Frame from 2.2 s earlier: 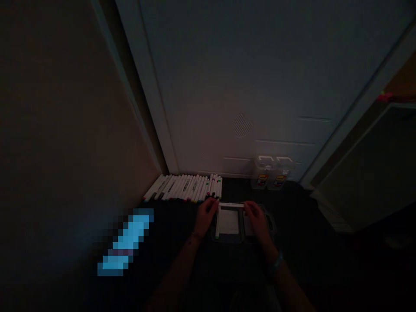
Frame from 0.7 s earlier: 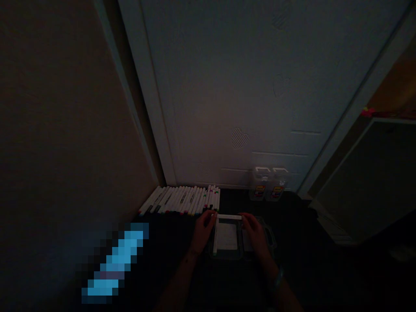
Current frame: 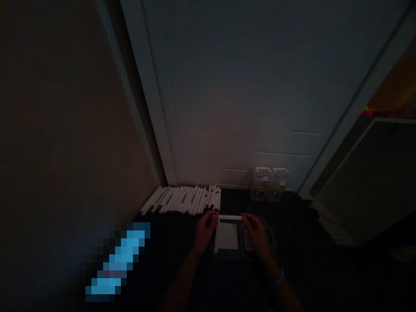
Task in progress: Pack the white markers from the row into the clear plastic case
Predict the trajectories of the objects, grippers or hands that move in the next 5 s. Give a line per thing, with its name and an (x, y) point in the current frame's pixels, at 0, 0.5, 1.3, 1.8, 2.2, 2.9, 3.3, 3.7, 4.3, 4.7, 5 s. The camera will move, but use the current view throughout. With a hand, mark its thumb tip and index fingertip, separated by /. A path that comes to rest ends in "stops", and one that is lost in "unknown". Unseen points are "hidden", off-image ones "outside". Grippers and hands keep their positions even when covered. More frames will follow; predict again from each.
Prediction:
left hand: (218, 215)/(219, 215) (219, 217)/(219, 218) (220, 217)/(221, 218) (222, 219)/(223, 218) (225, 223)/(228, 219) (220, 216)/(221, 213) (219, 215)/(221, 212) (218, 215)/(220, 210) (217, 215)/(219, 210) stops
right hand: (244, 218)/(241, 215) (245, 217)/(243, 225) (245, 217)/(241, 219) (247, 217)/(242, 215) (249, 214)/(245, 215) (246, 215)/(241, 213) (247, 216)/(243, 213) (248, 217)/(244, 211) stops

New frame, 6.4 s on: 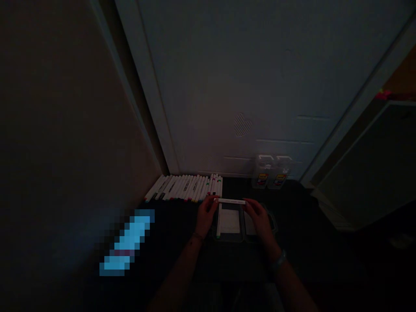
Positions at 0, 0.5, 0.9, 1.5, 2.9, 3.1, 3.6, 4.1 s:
white marker: (231, 201) (230, 203) (224, 204) (222, 217) (231, 206) (229, 205) (223, 211) (231, 217)
left hand: (218, 201)/(219, 198) (217, 201)/(218, 199) (217, 200)/(213, 189) (221, 203)/(223, 195) (220, 204)/(221, 205) (219, 203)/(219, 202) (213, 200)/(213, 193) (241, 220)/(241, 214)
right hand: (248, 204)/(244, 201) (246, 205)/(243, 203) (235, 217)/(232, 211) (226, 230)/(224, 223) (245, 205)/(241, 202) (243, 206)/(239, 203) (230, 220)/(227, 213) (232, 221)/(229, 214)

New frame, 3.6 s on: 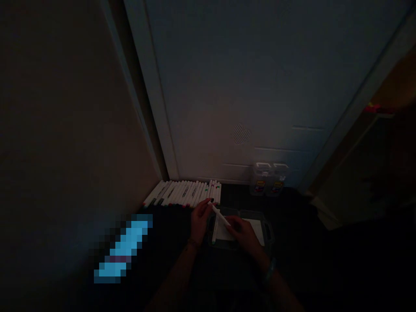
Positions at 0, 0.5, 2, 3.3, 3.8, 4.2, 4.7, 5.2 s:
white marker: (221, 217) (229, 224) (233, 227) (226, 214) (224, 214) (234, 211) (230, 220) (220, 227)
left hand: (212, 205)/(211, 199) (238, 226)/(239, 220) (228, 230)/(231, 223) (210, 213)/(213, 209) (210, 212)/(212, 209) (214, 216)/(216, 209) (217, 221)/(220, 212) (216, 221)/(220, 212)
right hand: (228, 226)/(225, 219) (229, 228)/(226, 220) (231, 229)/(229, 221) (236, 218)/(234, 212) (238, 216)/(237, 211) (246, 213)/(246, 211) (232, 224)/(231, 218) (219, 246)/(216, 237)

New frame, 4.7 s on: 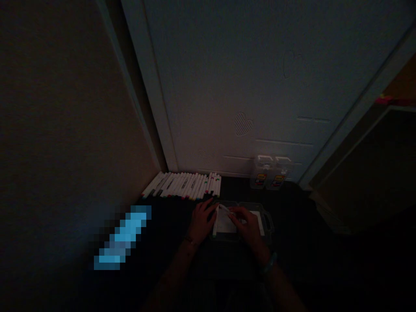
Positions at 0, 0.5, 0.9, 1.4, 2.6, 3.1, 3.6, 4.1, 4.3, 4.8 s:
white marker: (229, 212) (219, 219) stops
right hand: (231, 216)/(230, 211) (218, 238)/(214, 228) (219, 238)/(215, 229) (218, 240)/(216, 231) (220, 239)/(217, 232) (220, 237)/(218, 232) (222, 231)/(226, 232) (225, 229)/(226, 230) stops

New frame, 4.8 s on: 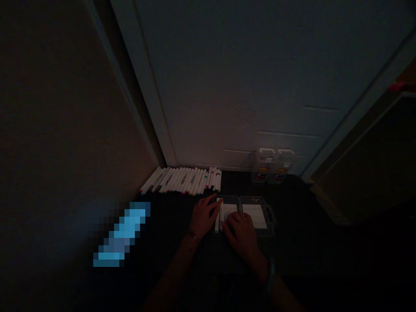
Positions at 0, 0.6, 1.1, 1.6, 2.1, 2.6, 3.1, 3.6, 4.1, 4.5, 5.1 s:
right hand: (226, 223)/(226, 225) (224, 227)/(225, 227) (224, 227)/(225, 227) (223, 227)/(226, 222) (223, 228)/(223, 212) (224, 228)/(221, 214) (224, 227)/(221, 213) (224, 227)/(221, 214) (225, 227)/(220, 214) (226, 227)/(223, 212) (237, 220)/(233, 212)

